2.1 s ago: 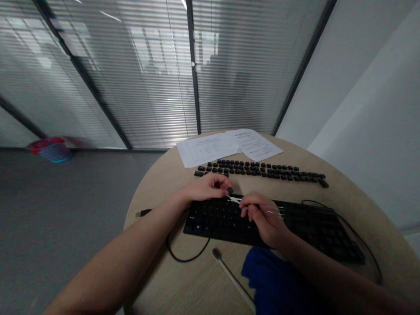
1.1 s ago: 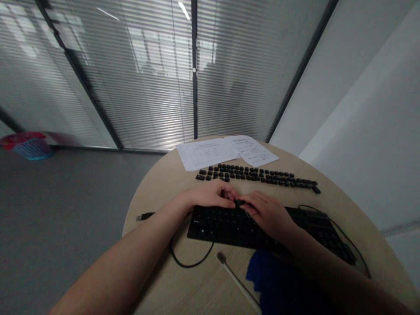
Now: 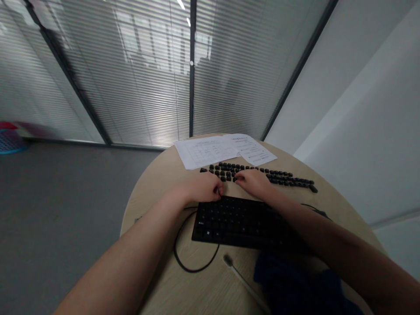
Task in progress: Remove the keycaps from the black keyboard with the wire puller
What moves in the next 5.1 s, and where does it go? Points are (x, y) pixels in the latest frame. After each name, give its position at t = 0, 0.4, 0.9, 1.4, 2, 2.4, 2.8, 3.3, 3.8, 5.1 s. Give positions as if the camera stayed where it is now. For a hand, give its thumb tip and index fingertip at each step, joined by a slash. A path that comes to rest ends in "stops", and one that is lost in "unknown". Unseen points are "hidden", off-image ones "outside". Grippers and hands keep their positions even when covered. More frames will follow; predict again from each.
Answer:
wire keycap puller: (268, 187) (270, 178) (270, 212) (264, 204) (262, 206) (260, 215) (263, 215) (270, 204) (269, 205) (268, 209)
black keycap: hidden hidden hidden hidden hidden hidden hidden (254, 208) (247, 198) (248, 199)
left hand: (216, 198)/(222, 199) (218, 191)/(220, 192) (232, 200)/(231, 198) (235, 204)/(232, 200) (235, 208)/(234, 201) (235, 208)/(234, 201) (235, 208)/(235, 201) (235, 208)/(234, 201) (242, 201)/(244, 199) (244, 202)/(244, 199)
right hand: (237, 181)/(235, 179) (276, 168)/(263, 168) (264, 214)/(261, 215) (258, 204)/(259, 210) (254, 206)/(258, 215) (250, 220)/(252, 223) (254, 217)/(257, 225) (269, 202)/(264, 208) (268, 201)/(259, 205) (265, 207)/(253, 202)

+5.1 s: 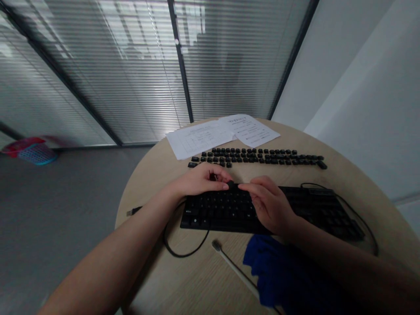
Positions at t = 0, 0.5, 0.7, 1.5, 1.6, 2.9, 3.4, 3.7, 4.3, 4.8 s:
wire keycap puller: (255, 194) (254, 199) (253, 200) hidden hidden (252, 185) (262, 189) (257, 190) (257, 188) (260, 192)
black keycap: (232, 186) (236, 193) (235, 195) (239, 165) (238, 165) (235, 164) stops
left hand: (229, 189)/(232, 186) (234, 198)/(236, 196) (233, 199)/(238, 196) (217, 185)/(221, 182) (218, 185)/(221, 182) (225, 187)/(222, 188) stops
right hand: (252, 193)/(237, 189) (241, 194)/(235, 191) (240, 196)/(236, 195) (241, 167)/(240, 166) (240, 166)/(239, 166) (247, 189)/(247, 187) (261, 173)/(257, 188) (246, 194)/(250, 192) (251, 185)/(250, 189) (251, 194)/(253, 199)

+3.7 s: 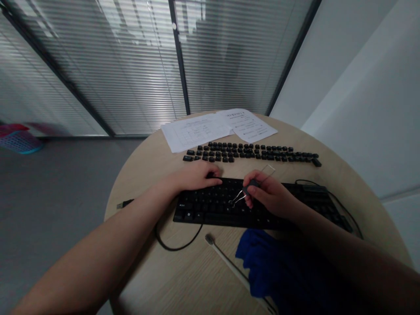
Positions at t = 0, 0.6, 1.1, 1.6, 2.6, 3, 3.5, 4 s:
wire keycap puller: (253, 186) (253, 184) (255, 188) (251, 186) (252, 194) (249, 194) (253, 186) (246, 187)
left hand: (220, 182)/(215, 182) (220, 183)/(215, 183) (220, 182)/(215, 183) (220, 181)/(216, 183) (219, 181)/(216, 182) (217, 182)/(213, 183) (215, 182)/(216, 179) (225, 191)/(233, 187)
right hand: (241, 189)/(245, 187) (247, 181)/(245, 184) (246, 189)/(248, 195) (243, 187)/(245, 193) (242, 197)/(246, 203) (241, 197)/(241, 203) (248, 183)/(244, 191) (247, 181)/(234, 188)

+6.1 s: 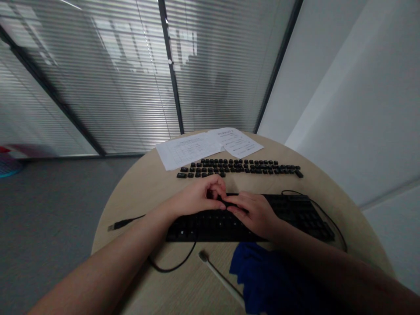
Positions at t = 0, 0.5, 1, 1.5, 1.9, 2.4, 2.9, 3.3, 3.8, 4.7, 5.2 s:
wire keycap puller: (239, 206) (251, 192) (255, 189) (260, 185) (264, 181) (253, 202) (252, 201) (250, 202) (249, 201) (248, 205) (248, 209)
black keycap: (221, 199) (237, 191) (230, 175) stops
left hand: (225, 209)/(223, 195) (217, 199)/(212, 199) (208, 197)/(210, 198) (208, 197)/(212, 198) (209, 196)/(210, 198) (211, 194)/(209, 197) (213, 197)/(210, 197) stops
right hand: (229, 207)/(223, 202) (239, 194)/(235, 191) (230, 177)/(230, 175) (230, 173)/(230, 171) (264, 165)/(253, 175) (251, 201)/(247, 201) (247, 196)/(247, 205) (247, 195)/(247, 207) (243, 198)/(245, 209) (242, 207)/(245, 215) (240, 214)/(241, 220)

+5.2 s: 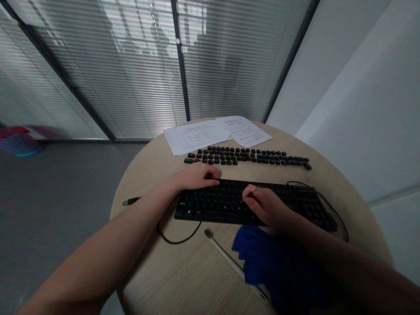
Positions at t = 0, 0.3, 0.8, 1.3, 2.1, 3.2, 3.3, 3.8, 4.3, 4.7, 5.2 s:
wire keycap puller: (251, 195) (252, 196) (256, 199) (268, 189) (254, 199) (257, 200) (258, 199) (262, 185) (265, 173) (268, 164) (261, 188)
black keycap: hidden hidden hidden (247, 193) (232, 189) (237, 193) (237, 192) (244, 163) (240, 163) stops
left hand: (217, 183)/(215, 182) (221, 186)/(218, 183) (221, 195)/(223, 184) (221, 195)/(223, 184) (232, 196)/(236, 193) (236, 200)/(240, 200) (235, 199)/(240, 199) (218, 183)/(219, 183) stops
right hand: (244, 199)/(244, 204) (242, 202)/(244, 203) (245, 202)/(247, 203) (252, 191)/(254, 194) (252, 206)/(247, 208) (242, 195)/(237, 191) (244, 193)/(240, 191) (245, 165)/(245, 163) (242, 164)/(242, 162) (268, 150)/(257, 157) (256, 190)/(259, 191)

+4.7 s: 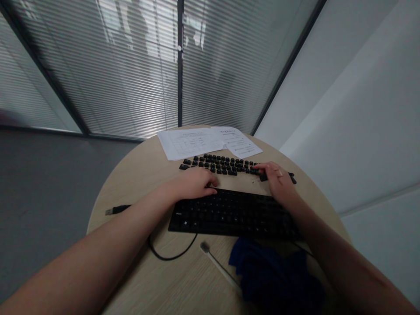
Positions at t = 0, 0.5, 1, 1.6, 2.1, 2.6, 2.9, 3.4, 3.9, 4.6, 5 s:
wire keycap puller: (264, 176) (260, 199) (261, 197) (257, 200) (251, 208) (270, 198) (268, 197) (259, 205) (255, 210) (250, 215) (252, 212)
black keycap: hidden hidden hidden hidden hidden (250, 202) (246, 198) (235, 197) (230, 198) (236, 202) (238, 202)
left hand: (215, 191)/(216, 189) (215, 192)/(213, 191) (215, 191)/(213, 191) (215, 191)/(213, 191) (215, 191)/(213, 191) (215, 191)/(213, 191) (217, 190)/(217, 189) (232, 200)/(236, 195) (229, 200)/(227, 198) (236, 204)/(235, 203) (235, 205)/(237, 201)
right hand: (266, 163)/(254, 169) (257, 202)/(257, 202) (255, 193)/(255, 203) (251, 199)/(254, 208) (241, 212)/(244, 214) (260, 195)/(258, 202) (259, 196)/(256, 203) (257, 206)/(248, 210) (252, 214)/(244, 213) (244, 209)/(236, 201) (245, 203)/(239, 199)

